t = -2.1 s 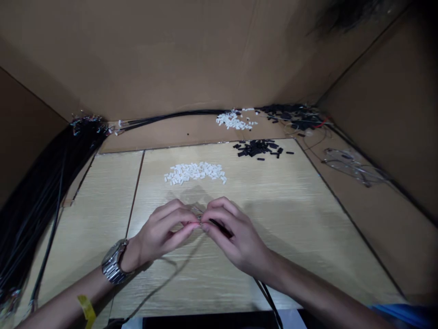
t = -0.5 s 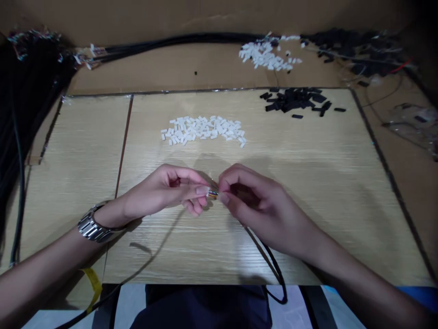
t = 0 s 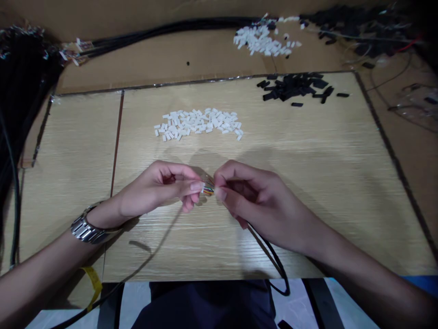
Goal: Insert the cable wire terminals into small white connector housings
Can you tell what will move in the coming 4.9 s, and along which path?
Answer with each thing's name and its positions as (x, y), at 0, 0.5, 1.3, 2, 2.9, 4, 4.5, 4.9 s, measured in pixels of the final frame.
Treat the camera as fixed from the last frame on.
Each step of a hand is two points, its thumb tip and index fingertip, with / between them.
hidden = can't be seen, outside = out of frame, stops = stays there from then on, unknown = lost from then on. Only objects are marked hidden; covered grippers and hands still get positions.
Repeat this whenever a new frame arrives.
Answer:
black cable with colored wire ends: (277, 260) (278, 262) (279, 263) (285, 267) (284, 266) (287, 270) (288, 271) (289, 274)
left hand: (204, 187)/(204, 198) (204, 187)/(201, 199) (204, 189)/(199, 201) (202, 194)/(201, 204) (206, 187)/(205, 201) (207, 189)/(203, 200) (206, 199)/(201, 201) (205, 198)/(201, 203)
right hand: (215, 192)/(221, 197) (215, 190)/(221, 197) (213, 198)/(221, 199) (218, 202)/(219, 202) (215, 195)/(216, 198) (216, 194)/(215, 199) (218, 200)/(218, 201) (217, 200)/(216, 203)

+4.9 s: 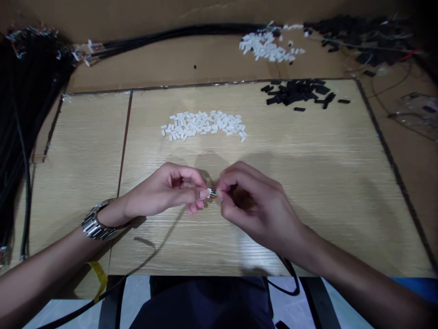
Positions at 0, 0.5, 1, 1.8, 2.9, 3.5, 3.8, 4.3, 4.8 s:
black cable with colored wire ends: (290, 267) (288, 267) (282, 257) (272, 255) (257, 253) (257, 257) (256, 259) (260, 264) (260, 265)
small white connector housing: (209, 193) (209, 193) (209, 189) (209, 187) (205, 180) (206, 181) (206, 184) (207, 185) (207, 189)
left hand: (210, 196)/(207, 200) (210, 195)/(208, 202) (209, 194)/(207, 194) (209, 190)/(207, 192) (205, 182)/(202, 187) (207, 183)/(201, 189) (206, 185)/(202, 191) (208, 183)/(203, 194) (208, 187)/(199, 198)
right hand: (222, 198)/(221, 201) (220, 197)/(218, 200) (217, 185)/(218, 184) (216, 180)/(220, 191) (217, 183)/(217, 187) (220, 184)/(222, 189) (216, 190)/(219, 196) (223, 192)/(221, 195) (221, 197)/(216, 193)

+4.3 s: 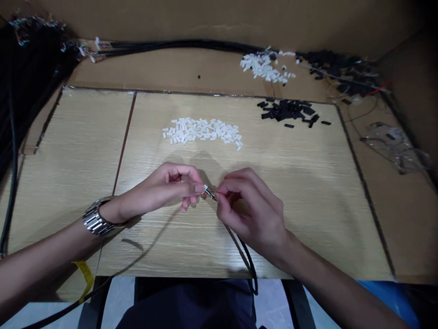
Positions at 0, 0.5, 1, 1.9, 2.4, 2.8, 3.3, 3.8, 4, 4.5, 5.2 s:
black cable with colored wire ends: (251, 263) (251, 264) (252, 265) (253, 267) (253, 267) (253, 267) (253, 269) (250, 259) (256, 264) (261, 272) (256, 273)
small white connector housing: (205, 188) (205, 192) (204, 194) (205, 196) (205, 196) (205, 197) (205, 198) (202, 192) (205, 195) stops
left hand: (207, 186)/(201, 196) (206, 190)/(197, 200) (206, 191)/(193, 200) (203, 194)/(192, 204) (204, 194)/(194, 204) (204, 195)/(193, 205) (206, 196)/(191, 205) (206, 193)/(195, 199) (206, 197)/(196, 200) (204, 198)/(196, 200) (210, 192)/(197, 199)
right hand: (219, 196)/(218, 198) (217, 200)/(214, 196) (218, 200)/(214, 197) (218, 204)/(214, 204) (217, 205)/(213, 204) (216, 205)/(211, 203) (217, 205)/(209, 201) (220, 193)/(219, 197) (215, 195)/(215, 202) (211, 196)/(215, 206) (219, 204)/(222, 207)

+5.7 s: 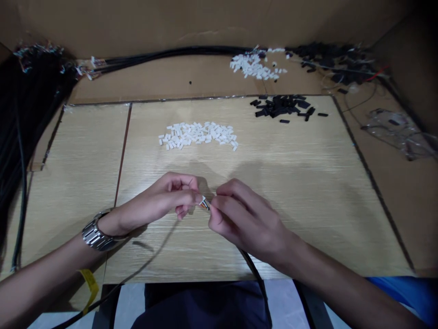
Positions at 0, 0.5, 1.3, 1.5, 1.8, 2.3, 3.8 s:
black cable with colored wire ends: (255, 271) (255, 274) (249, 275) (247, 279) (244, 276) (251, 274) (252, 274)
left hand: (201, 198)/(191, 207) (199, 199)/(191, 208) (198, 209)/(206, 207) (194, 211)/(203, 218) (195, 207)/(206, 202) (203, 201)/(201, 202) (204, 204)/(196, 213)
right hand: (218, 207)/(214, 217) (218, 207)/(215, 218) (208, 211)/(215, 211) (205, 212)/(208, 216) (207, 205)/(208, 208) (215, 204)/(217, 208) (215, 207)/(210, 210)

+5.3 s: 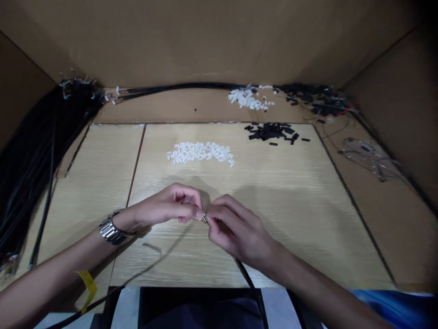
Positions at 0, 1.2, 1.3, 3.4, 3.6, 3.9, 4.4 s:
black cable with colored wire ends: (248, 279) hidden outside hidden hidden hidden hidden
small white connector housing: (203, 215) hidden (61, 77) hidden hidden hidden hidden

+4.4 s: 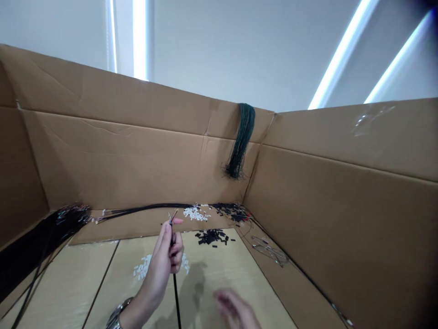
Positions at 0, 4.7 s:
black cable with colored wire ends: (175, 285) (173, 248)
left hand: (170, 222)/(182, 224) (172, 248)/(176, 245)
right hand: (215, 288)/(213, 277) (182, 240)/(175, 240)

